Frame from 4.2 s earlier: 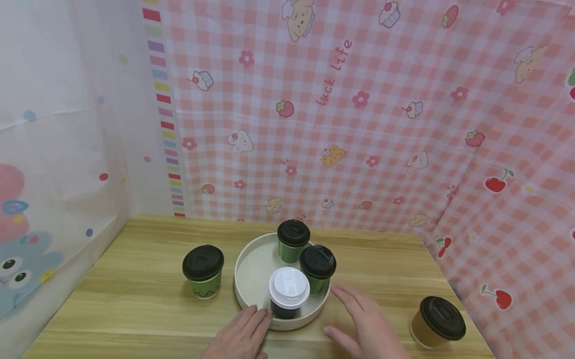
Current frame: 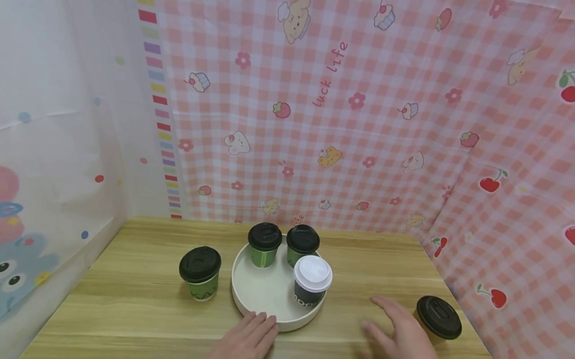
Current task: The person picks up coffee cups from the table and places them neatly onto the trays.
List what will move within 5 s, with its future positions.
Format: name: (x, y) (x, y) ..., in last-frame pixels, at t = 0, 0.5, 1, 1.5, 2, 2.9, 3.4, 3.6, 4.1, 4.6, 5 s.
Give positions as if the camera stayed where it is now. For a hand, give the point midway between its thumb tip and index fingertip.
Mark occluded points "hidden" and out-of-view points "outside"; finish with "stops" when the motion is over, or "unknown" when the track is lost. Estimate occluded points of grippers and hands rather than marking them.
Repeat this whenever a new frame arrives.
brown coffee cup with black lid: (435, 321) (435, 321) (435, 321) (431, 321) (431, 321) (432, 317) (430, 303) (426, 298) (412, 285) (392, 276) (377, 276)
left hand: (279, 341) (290, 342) (297, 342) (296, 342) (295, 342) (285, 339) (280, 336) stops
right hand: (361, 304) (396, 287) (419, 289) (416, 300) (417, 302) (420, 297) (418, 280) (415, 275) (401, 267) (378, 262) (366, 262)

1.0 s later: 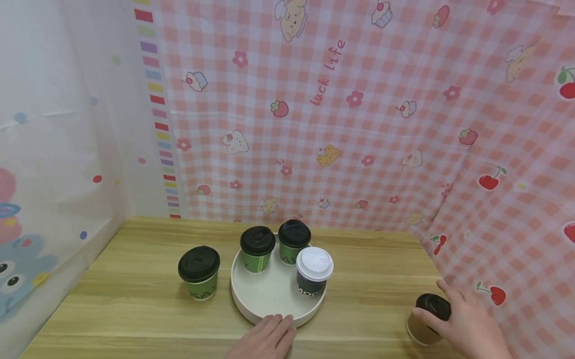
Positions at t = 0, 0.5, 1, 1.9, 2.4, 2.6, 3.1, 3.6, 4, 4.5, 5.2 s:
brown coffee cup with black lid: (430, 319) (429, 319) (429, 319) (430, 315) (428, 301) (424, 296) (410, 283) (390, 275) (375, 275) (357, 276) (340, 281)
left hand: (296, 341) (295, 341) (294, 341) (284, 337) (279, 335) stops
right hand: (418, 288) (415, 298) (416, 300) (419, 295) (417, 279) (414, 274) (400, 265) (377, 261) (364, 260) (346, 263) (331, 270)

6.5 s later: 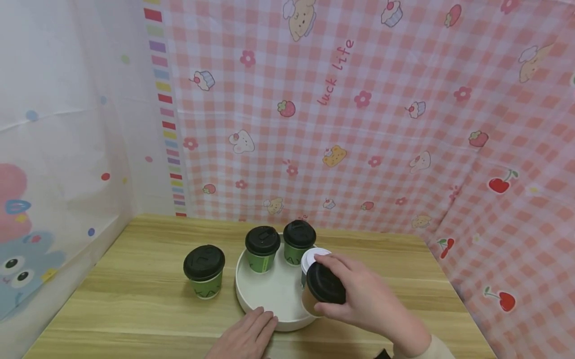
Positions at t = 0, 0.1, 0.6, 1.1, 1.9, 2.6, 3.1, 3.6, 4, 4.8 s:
brown coffee cup with black lid: (323, 288) (321, 288) (317, 289) (312, 292) (302, 294) (296, 296) (293, 292) (291, 290) (287, 296) (287, 299)
right hand: (313, 276) (313, 276) (308, 277) (302, 280) (292, 283) (287, 283) (284, 279) (281, 278) (278, 285) (278, 291)

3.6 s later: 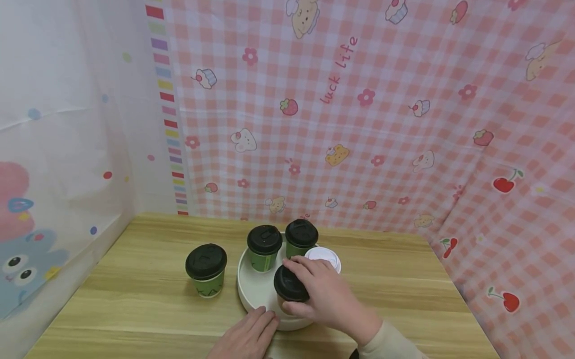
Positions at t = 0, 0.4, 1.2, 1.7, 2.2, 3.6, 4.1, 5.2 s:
left hand: (281, 336) (281, 335) (281, 334) (282, 335) (282, 333) (268, 323) (263, 320) (257, 316)
right hand: (283, 278) (280, 285) (280, 291) (281, 292) (281, 293) (311, 290) (334, 291) (324, 310)

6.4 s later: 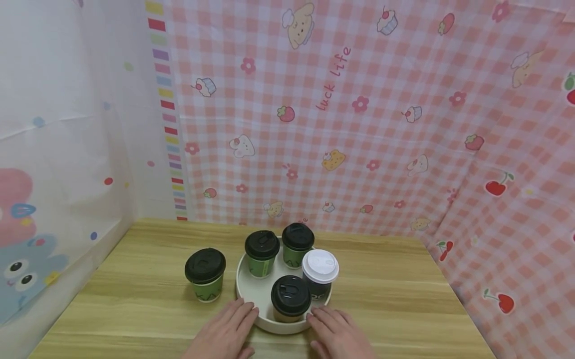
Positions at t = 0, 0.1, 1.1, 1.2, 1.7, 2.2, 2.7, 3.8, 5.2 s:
brown coffee cup with black lid: (290, 300) (290, 300) (290, 300) (290, 300) (293, 300) (297, 299) (299, 298) stops
left hand: (256, 322) (256, 322) (215, 256) (213, 256) (214, 259) (214, 257) (217, 258) stops
right hand: (307, 322) (307, 322) (308, 322) (308, 322) (310, 320) (314, 316) (317, 313) stops

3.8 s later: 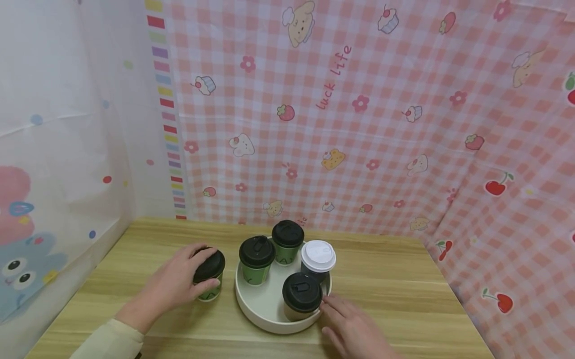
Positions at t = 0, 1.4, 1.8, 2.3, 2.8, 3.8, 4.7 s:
green coffee cup with black lid: (208, 274) (208, 274) (206, 274) (201, 273) (195, 276) (213, 271) (234, 274)
left hand: (221, 261) (220, 259) (217, 258) (212, 258) (207, 261) (225, 259) (246, 263)

